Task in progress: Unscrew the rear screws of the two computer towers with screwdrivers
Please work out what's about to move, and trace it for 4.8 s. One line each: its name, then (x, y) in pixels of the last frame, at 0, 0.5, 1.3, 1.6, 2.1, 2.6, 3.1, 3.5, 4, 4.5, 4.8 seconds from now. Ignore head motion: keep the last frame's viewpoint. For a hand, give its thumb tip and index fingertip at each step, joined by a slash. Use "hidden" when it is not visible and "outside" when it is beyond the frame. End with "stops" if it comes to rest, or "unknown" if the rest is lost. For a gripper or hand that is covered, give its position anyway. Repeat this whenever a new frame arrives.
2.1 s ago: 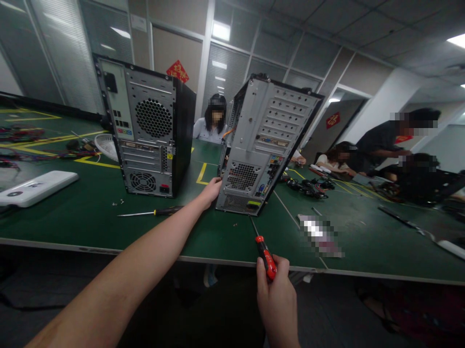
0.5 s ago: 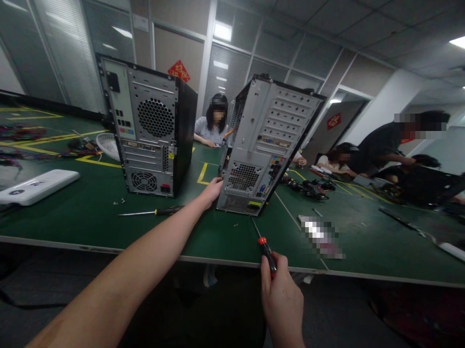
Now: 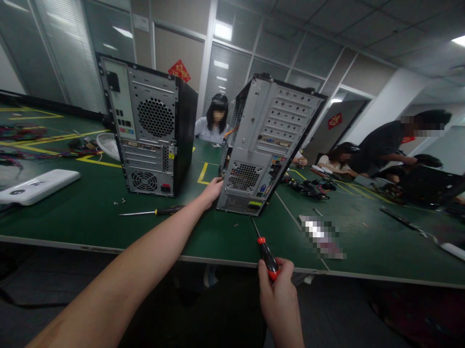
right hand: (263, 261)/(270, 264) (264, 259)/(269, 253) (263, 261)/(266, 261) (264, 261)/(266, 263) (265, 260)/(267, 261) (264, 260)/(268, 262) (266, 261)/(270, 261) (266, 260)/(268, 263) (271, 260)/(271, 254) (267, 262)/(269, 252) (266, 261)/(267, 249)

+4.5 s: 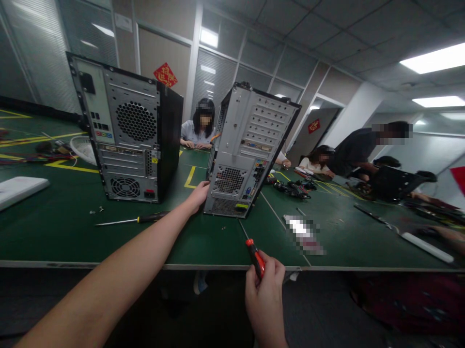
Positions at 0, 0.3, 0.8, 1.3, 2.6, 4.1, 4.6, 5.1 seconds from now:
red and black screwdriver: (254, 254) (253, 253) (251, 253) (253, 251) (275, 259) (257, 259) (267, 257) (270, 247)
small silver screw: (223, 228) (223, 228) (223, 228) (223, 228) hidden (229, 213) hidden hidden
left hand: (217, 183)/(213, 183) (216, 183)/(213, 183) (216, 184)/(213, 183) (216, 183)/(213, 183) (224, 227)/(226, 228) (230, 210)/(229, 212) (226, 196)/(224, 207) (203, 167)/(206, 172)
right hand: (253, 262)/(255, 252) (252, 261)/(254, 250) (247, 261)/(251, 251) (252, 259)/(254, 254) (282, 271)/(283, 263) (259, 272)/(263, 261) (265, 269)/(272, 260) (269, 255)/(276, 250)

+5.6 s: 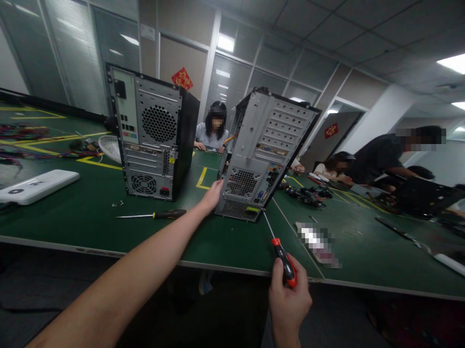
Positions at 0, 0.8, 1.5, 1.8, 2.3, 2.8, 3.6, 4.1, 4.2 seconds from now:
red and black screwdriver: (280, 252) (280, 250) (282, 243) (284, 241) (283, 243) stops
right hand: (278, 259)/(286, 255) (278, 258)/(285, 253) (280, 250)/(287, 242) (282, 244)/(287, 236) (281, 248)/(286, 241) (282, 251)/(285, 244) (283, 249)/(279, 241) (281, 256)/(282, 243) (282, 255)/(283, 243)

